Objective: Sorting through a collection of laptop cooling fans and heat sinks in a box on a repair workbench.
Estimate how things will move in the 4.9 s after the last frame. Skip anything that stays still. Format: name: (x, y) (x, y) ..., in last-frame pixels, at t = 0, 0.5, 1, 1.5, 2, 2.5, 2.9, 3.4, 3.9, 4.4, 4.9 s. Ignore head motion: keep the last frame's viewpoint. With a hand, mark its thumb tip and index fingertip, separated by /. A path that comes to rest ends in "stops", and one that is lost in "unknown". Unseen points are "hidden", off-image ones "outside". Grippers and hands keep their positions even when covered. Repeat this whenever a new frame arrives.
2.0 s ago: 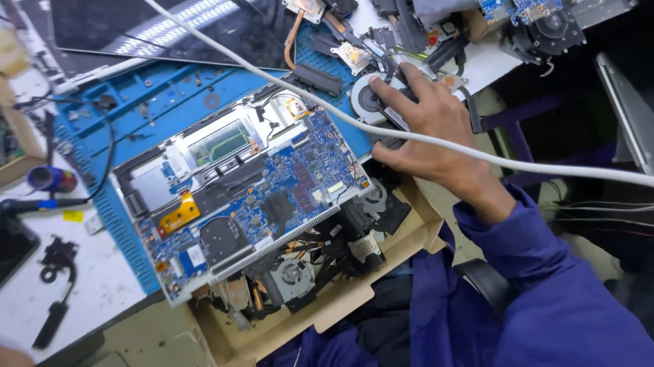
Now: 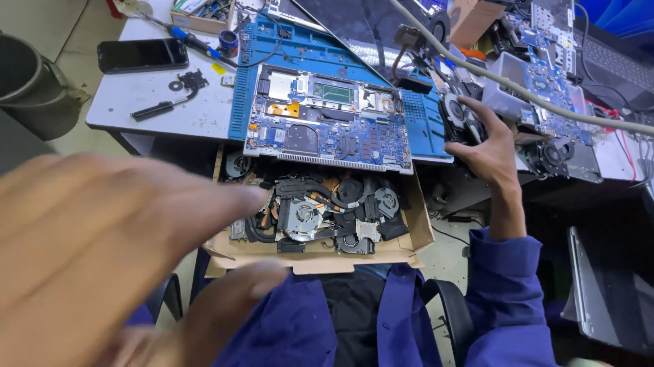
silver-faced cooling fan assembly: (457, 113) (439, 131) (425, 207) (331, 192) (340, 214) (401, 206) (391, 198) (388, 209) stops
heat sink with curved copper pipe and black fins: (405, 57) (364, 74) (281, 101) (326, 236) hidden hidden hidden hidden hidden hidden hidden
left hand: (235, 284)/(200, 217) (351, 135)/(321, 79) (292, 112)/(293, 105) (335, 262)/(330, 257) (337, 278)/(330, 277) (322, 289)/(333, 281) (318, 286)/(332, 278) (333, 257)/(341, 253) (314, 226)/(319, 197) (305, 222)/(313, 192) (305, 225)/(311, 194)
right hand: (447, 147)/(456, 99) (428, 172)/(436, 108) (439, 250)/(417, 185) (354, 214)/(328, 180) (364, 243)/(337, 203) (403, 230)/(406, 190) (381, 207)/(388, 183) (373, 270)/(350, 241) (405, 228)/(402, 211) (408, 218)/(397, 212) (422, 133)/(411, 106)

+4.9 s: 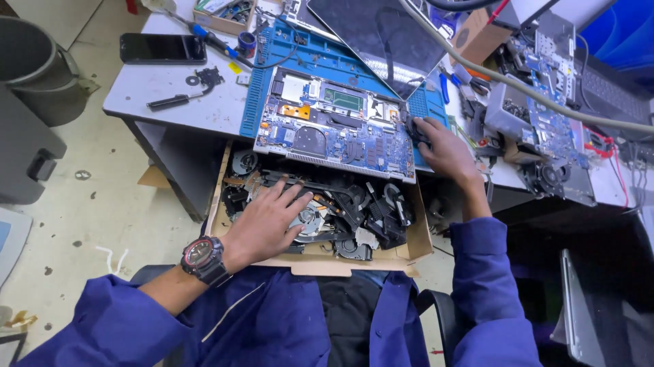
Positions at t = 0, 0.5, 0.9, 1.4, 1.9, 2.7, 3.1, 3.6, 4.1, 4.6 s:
small black blower fan: (417, 129) (380, 228) (348, 228) hidden hidden hidden hidden hidden hidden hidden
black fan with attached heat sink: (476, 127) (476, 127) (476, 127) (476, 127) (476, 127) (476, 127) (465, 135) (457, 131) (459, 119) (407, 199)
left hand: (301, 227)/(310, 196) (299, 227)/(297, 201) (295, 218)/(292, 203) (288, 218)/(300, 205) (296, 227)/(303, 202) (294, 226)/(300, 209) (294, 226)/(299, 210) (295, 227)/(299, 211) (296, 228)/(299, 212) (306, 243)/(312, 218)
right hand: (422, 146)/(413, 119) (402, 230)/(387, 213) (356, 235)/(350, 215) (363, 230)/(359, 215) (477, 162)/(478, 159) (467, 157)/(464, 139) (467, 134)/(477, 134) (450, 142)/(461, 121) (462, 132)/(466, 112) (414, 204)/(422, 168)

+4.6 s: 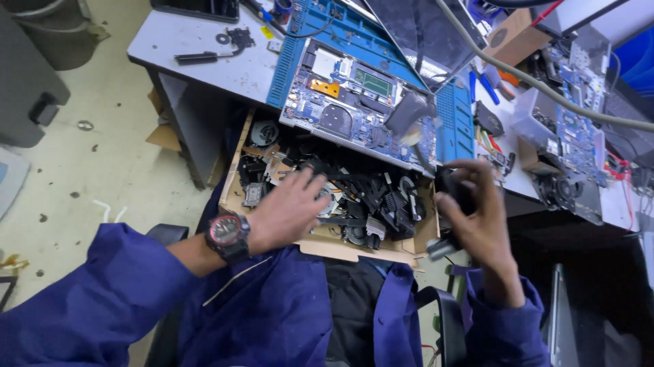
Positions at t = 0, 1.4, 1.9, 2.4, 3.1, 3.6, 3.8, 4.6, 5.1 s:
black fan with attached heat sink: (453, 187) (287, 150) (269, 145) stops
black heat sink with copper heat pipe: (488, 119) (488, 119) (492, 120) (435, 188) (356, 183) (360, 192) stops
small copper-plate heat sink with black fin: (495, 171) (495, 171) (495, 171) (495, 171) (495, 171) (495, 171) (495, 171) (502, 183) (382, 200)
left hand: (316, 223)/(325, 199) (320, 191)/(322, 163) (325, 187)/(320, 160) (323, 187)/(316, 166) (321, 196)/(326, 176) (316, 194)/(324, 173) (317, 194)/(325, 175) (316, 193)/(326, 174) (312, 199)/(318, 176)
right hand: (437, 197)/(450, 162) (448, 169)/(455, 146) (486, 145)/(486, 143) (458, 196)/(455, 186) (362, 200)/(360, 188) (489, 194)/(492, 190) (488, 195)/(508, 174) (499, 198)/(497, 183) (405, 218)/(385, 193)

